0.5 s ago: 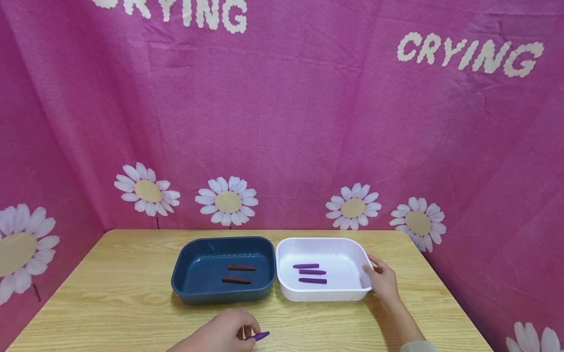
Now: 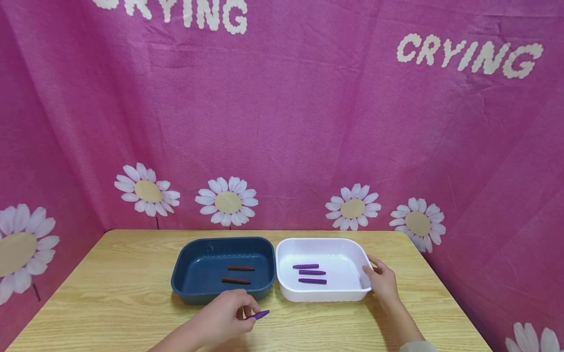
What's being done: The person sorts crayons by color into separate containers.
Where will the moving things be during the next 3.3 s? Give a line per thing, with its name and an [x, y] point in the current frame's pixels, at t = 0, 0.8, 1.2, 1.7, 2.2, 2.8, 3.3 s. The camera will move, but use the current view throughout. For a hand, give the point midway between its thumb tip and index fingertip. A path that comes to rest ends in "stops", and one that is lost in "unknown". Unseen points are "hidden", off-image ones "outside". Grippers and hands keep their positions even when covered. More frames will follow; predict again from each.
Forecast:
purple crayon: [258, 316] [271, 293] [286, 281] [307, 275] [315, 275] [311, 281] hidden
left hand: [263, 314] [275, 290] [289, 279] [309, 271] [317, 271] [311, 277] unknown

